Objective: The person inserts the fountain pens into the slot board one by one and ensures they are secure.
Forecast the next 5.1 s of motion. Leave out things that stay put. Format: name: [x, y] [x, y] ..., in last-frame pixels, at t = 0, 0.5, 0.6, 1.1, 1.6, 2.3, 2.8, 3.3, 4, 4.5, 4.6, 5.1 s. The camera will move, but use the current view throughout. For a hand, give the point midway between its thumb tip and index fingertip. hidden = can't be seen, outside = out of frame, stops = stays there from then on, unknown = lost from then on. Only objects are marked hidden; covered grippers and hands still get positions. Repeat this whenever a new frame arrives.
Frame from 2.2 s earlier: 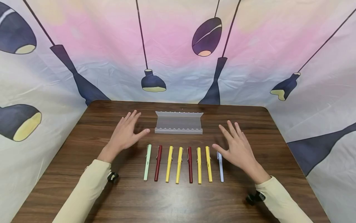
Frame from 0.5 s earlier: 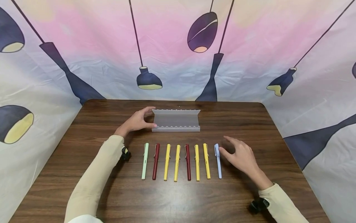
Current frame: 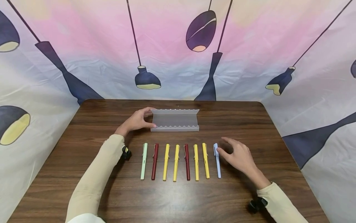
light blue fountain pen: [217, 160] [217, 160] [217, 160] [217, 160] [217, 160] [219, 159] [220, 154] [218, 141] [208, 121] [201, 113] [201, 113] [198, 112]
right hand: [216, 143] [213, 145] [212, 146] [209, 146] [209, 147] [211, 147] [213, 140] [213, 126] [204, 109] [199, 102] [198, 102] [196, 101]

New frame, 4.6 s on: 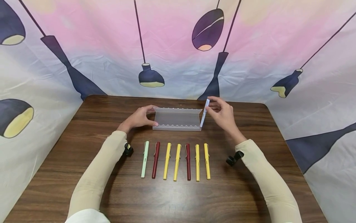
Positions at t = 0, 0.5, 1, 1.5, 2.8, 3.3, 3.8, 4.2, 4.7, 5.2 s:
right hand: [202, 102] [200, 101] [196, 104] [196, 104] [200, 105] [203, 117] [202, 133] [202, 142] [201, 148] [199, 148]

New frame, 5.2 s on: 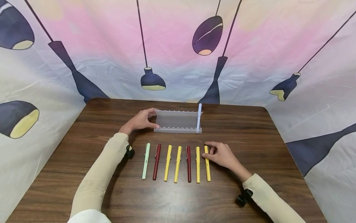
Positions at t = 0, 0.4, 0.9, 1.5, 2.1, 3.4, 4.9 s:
yellow fountain pen: [207, 164] [208, 164] [208, 163] [209, 161] [211, 155] [205, 126] [195, 114]
right hand: [200, 150] [200, 151] [200, 151] [202, 148] [203, 141] [198, 111] [189, 103]

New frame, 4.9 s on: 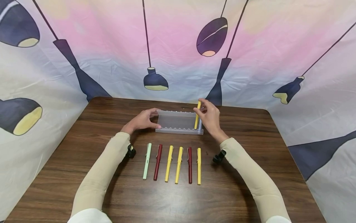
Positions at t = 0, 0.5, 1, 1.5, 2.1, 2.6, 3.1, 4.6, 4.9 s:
right hand: [191, 104] [190, 106] [190, 109] [193, 107] [193, 105] [193, 105] [197, 108] [194, 147] [193, 149]

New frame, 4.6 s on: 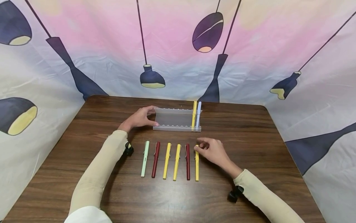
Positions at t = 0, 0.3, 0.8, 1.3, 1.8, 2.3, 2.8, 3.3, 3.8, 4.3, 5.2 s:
yellow fountain pen: [197, 163] [197, 163] [197, 163] [198, 163] [198, 163] [200, 162] [200, 156] [200, 146] [198, 134] [196, 126] [194, 113]
right hand: [191, 144] [191, 146] [189, 148] [189, 149] [191, 149] [192, 147] [194, 141] [196, 130] [194, 120] [194, 112] [190, 101]

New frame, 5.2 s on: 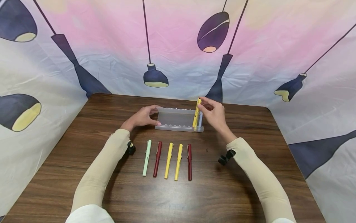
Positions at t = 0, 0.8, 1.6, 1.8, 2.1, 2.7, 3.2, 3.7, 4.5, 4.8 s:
right hand: [194, 101] [191, 103] [189, 104] [189, 104] [189, 104] [189, 104] [191, 104] [191, 112] [187, 139] [185, 144]

